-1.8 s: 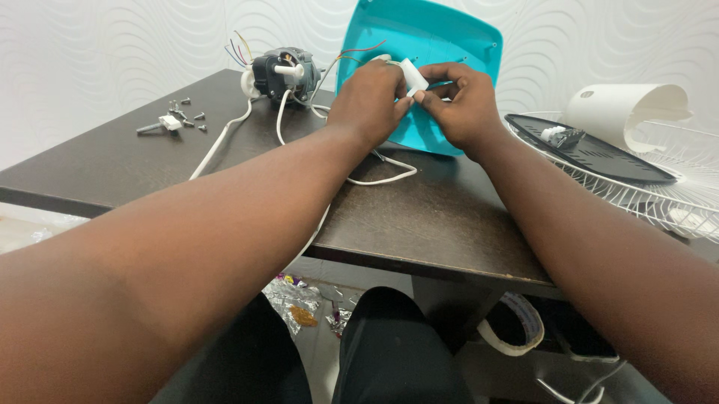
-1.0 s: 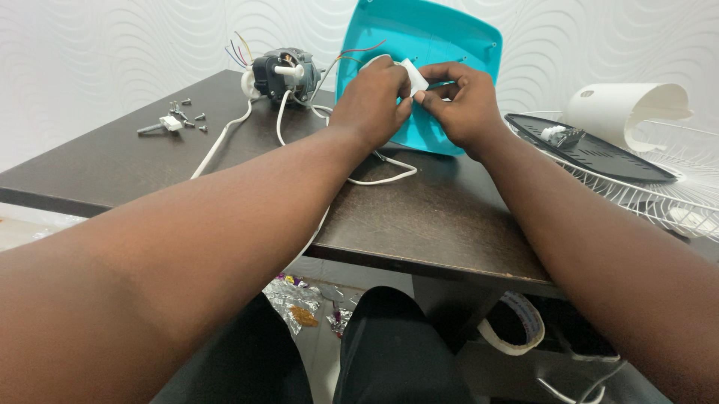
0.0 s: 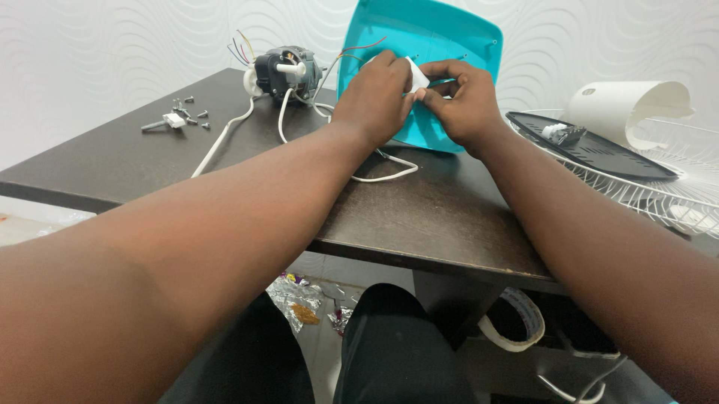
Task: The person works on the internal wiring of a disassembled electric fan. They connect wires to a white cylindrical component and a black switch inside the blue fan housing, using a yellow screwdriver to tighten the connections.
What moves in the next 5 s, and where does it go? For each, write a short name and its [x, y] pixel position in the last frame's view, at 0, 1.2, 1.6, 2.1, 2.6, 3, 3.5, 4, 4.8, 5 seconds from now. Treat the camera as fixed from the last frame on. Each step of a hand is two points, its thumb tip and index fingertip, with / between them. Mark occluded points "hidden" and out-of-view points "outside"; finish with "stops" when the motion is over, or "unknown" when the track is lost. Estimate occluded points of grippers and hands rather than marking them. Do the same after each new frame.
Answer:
turquoise fan base housing: [421, 50] [424, 60] [427, 63] [420, 67] [418, 69] [419, 69] [433, 68] stops
yellow screwdriver: hidden [367, 138] [365, 135] [370, 138] [399, 121] [481, 81] [470, 102] [467, 101] [479, 90] [474, 87]
left hand: [412, 98]/[402, 85] [387, 50]/[378, 47] [378, 47]/[370, 46] [353, 40]/[341, 34] [367, 49]/[347, 27] [379, 92]/[367, 45] [400, 98]/[407, 45] [417, 120]/[408, 68] [408, 108]/[415, 67] [408, 108]/[415, 68]
right hand: [417, 95]/[420, 72] [422, 84]/[433, 83] [372, 156]/[389, 151] [398, 144]/[399, 145] [423, 150]/[430, 147] [438, 96]/[440, 97] [434, 98]/[439, 95] [431, 102]/[439, 91] [448, 89]/[457, 82] [436, 86]/[447, 86]

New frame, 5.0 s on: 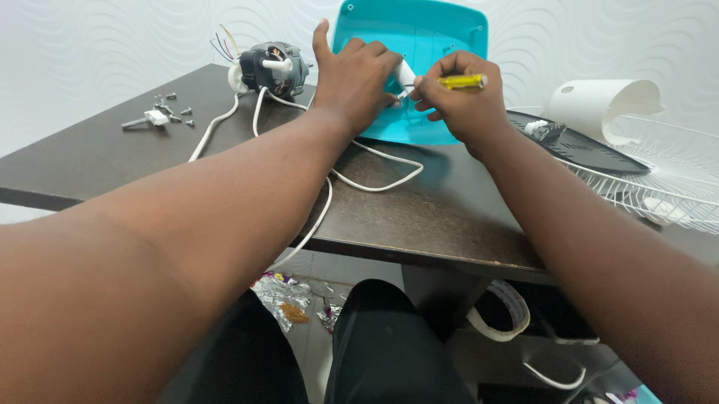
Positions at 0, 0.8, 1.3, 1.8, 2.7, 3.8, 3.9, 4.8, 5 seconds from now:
yellow screwdriver: [454, 82] [446, 103] [449, 97] [443, 96] stops
left hand: [391, 103]/[397, 64] [376, 82]/[396, 60] [374, 76]/[395, 65] [370, 75]/[394, 61] [370, 75]/[394, 60] [365, 79]/[396, 60] [362, 82]/[396, 61] [362, 80]/[396, 59] [370, 86]/[393, 61]
right hand: [417, 80]/[428, 81] [428, 101]/[434, 95] [419, 90]/[432, 99] [428, 100]/[429, 92] [417, 86]/[433, 76] [421, 91]/[430, 88] [420, 88]/[437, 100] [422, 84]/[441, 110] [418, 84]/[428, 86]

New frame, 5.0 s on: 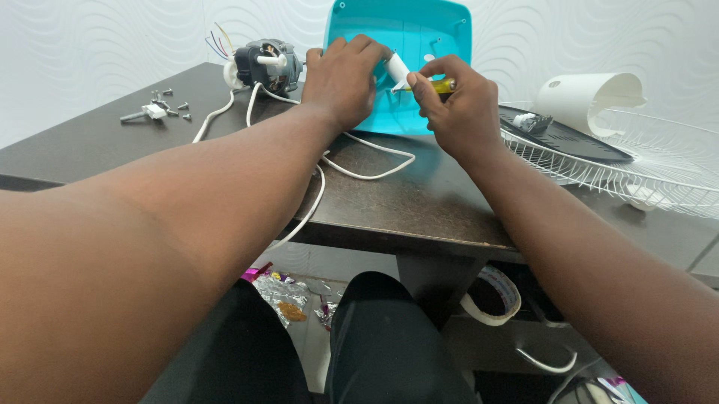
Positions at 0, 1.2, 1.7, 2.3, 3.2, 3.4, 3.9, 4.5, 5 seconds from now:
white cylindrical capacitor: [398, 68] [400, 67] [406, 82] stops
left hand: [364, 83]/[386, 57] [372, 75]/[382, 66] [378, 79]/[395, 60] [364, 77]/[385, 67] [391, 99]/[378, 68] [393, 95]/[370, 74] [391, 98]/[371, 80] [386, 99]/[372, 77] [364, 95]/[373, 78]
right hand: [411, 79]/[421, 81] [409, 78]/[418, 86] [409, 79]/[418, 88] [412, 79]/[434, 92] [419, 87]/[427, 82] [416, 81]/[426, 82] [406, 88]/[424, 82] [412, 74]/[431, 79] [409, 86]/[435, 99]

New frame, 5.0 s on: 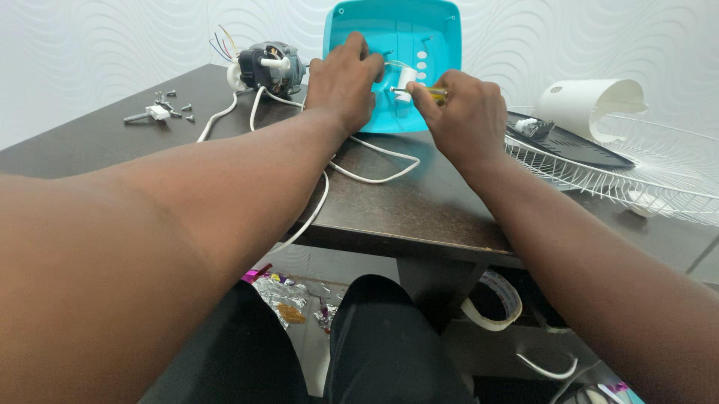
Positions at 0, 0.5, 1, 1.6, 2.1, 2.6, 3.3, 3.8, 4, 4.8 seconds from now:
yellow screwdriver: [436, 93] [433, 85] [434, 92] [436, 93] [432, 90] [444, 94] [440, 92] [453, 82] [444, 95] [444, 88]
left hand: [366, 97]/[376, 80] [360, 87]/[379, 75] [361, 88]/[382, 77] [359, 62]/[335, 4] [345, 55]/[337, 43] [347, 57]/[339, 43] [350, 60]/[345, 46] [343, 50]/[327, 29] [339, 45]/[325, 31] [343, 46]/[335, 32]
right hand: [412, 88]/[438, 101] [413, 84]/[433, 79] [415, 88]/[436, 88] [416, 90]/[433, 90] [420, 93]/[434, 84] [428, 78]/[449, 97] [418, 76]/[436, 99] [438, 79]/[442, 87] [442, 89]/[441, 97] [428, 87]/[428, 87]

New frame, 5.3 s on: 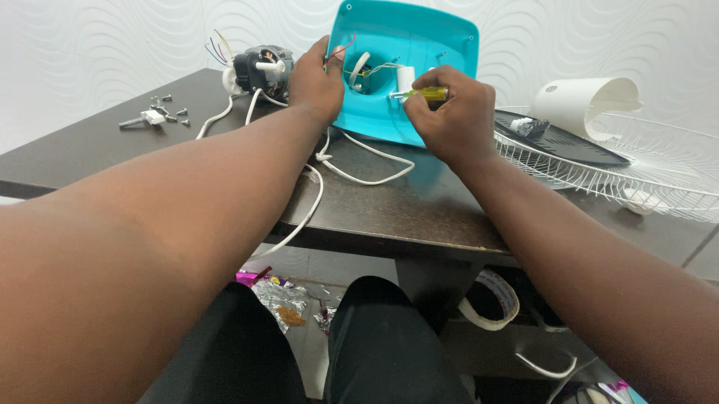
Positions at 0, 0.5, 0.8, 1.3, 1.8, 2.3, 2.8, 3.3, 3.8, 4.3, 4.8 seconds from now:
yellow screwdriver: [428, 93] [418, 84] [416, 87] [448, 86] [470, 95] [471, 93] [469, 92] [468, 93] [467, 93] [427, 98] [384, 130]
left hand: [341, 51]/[336, 40] [342, 53]/[341, 39] [343, 52]/[341, 40] [353, 52]/[326, 31] [342, 47]/[324, 45] [322, 41]/[324, 44] [328, 64]/[319, 51] [336, 78]/[314, 59] [343, 64]/[322, 59] [341, 68]/[322, 58] [350, 50]/[320, 17]
right hand: [415, 93]/[417, 88] [395, 85]/[409, 89] [394, 82]/[416, 93] [430, 73]/[435, 95] [462, 67]/[461, 94] [458, 76]/[456, 98] [455, 76]/[453, 97] [452, 77]/[451, 99] [450, 77]/[451, 102] [400, 102]/[418, 117] [375, 152]/[394, 142]

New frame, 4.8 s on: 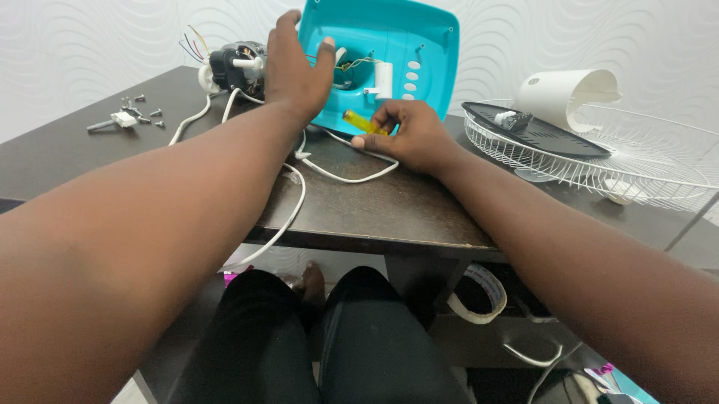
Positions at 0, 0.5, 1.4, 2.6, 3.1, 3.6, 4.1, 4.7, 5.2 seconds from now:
yellow screwdriver: [365, 125] [364, 128] [370, 146] [370, 146] [370, 146] [370, 146] hidden hidden hidden
black and white push-button switch: [513, 120] [513, 120] [513, 120] [513, 120] [513, 120] [513, 120] [513, 120] [495, 112] [491, 107]
left hand: [328, 42]/[295, 8] [355, 52]/[352, 23] [381, 100]/[377, 98] [379, 107]/[374, 105] [399, 101]/[391, 96] [451, 78]/[441, 85] [484, 94]/[476, 94] [480, 116]/[482, 104] [475, 111]/[483, 95]
right hand: [357, 147]/[376, 137] [360, 148]/[375, 139] [379, 133]/[384, 133] [405, 107]/[410, 125] [416, 99]/[424, 117] [464, 66]/[463, 89] [495, 84]/[506, 86] [492, 126]/[515, 123] [495, 108]/[513, 113]

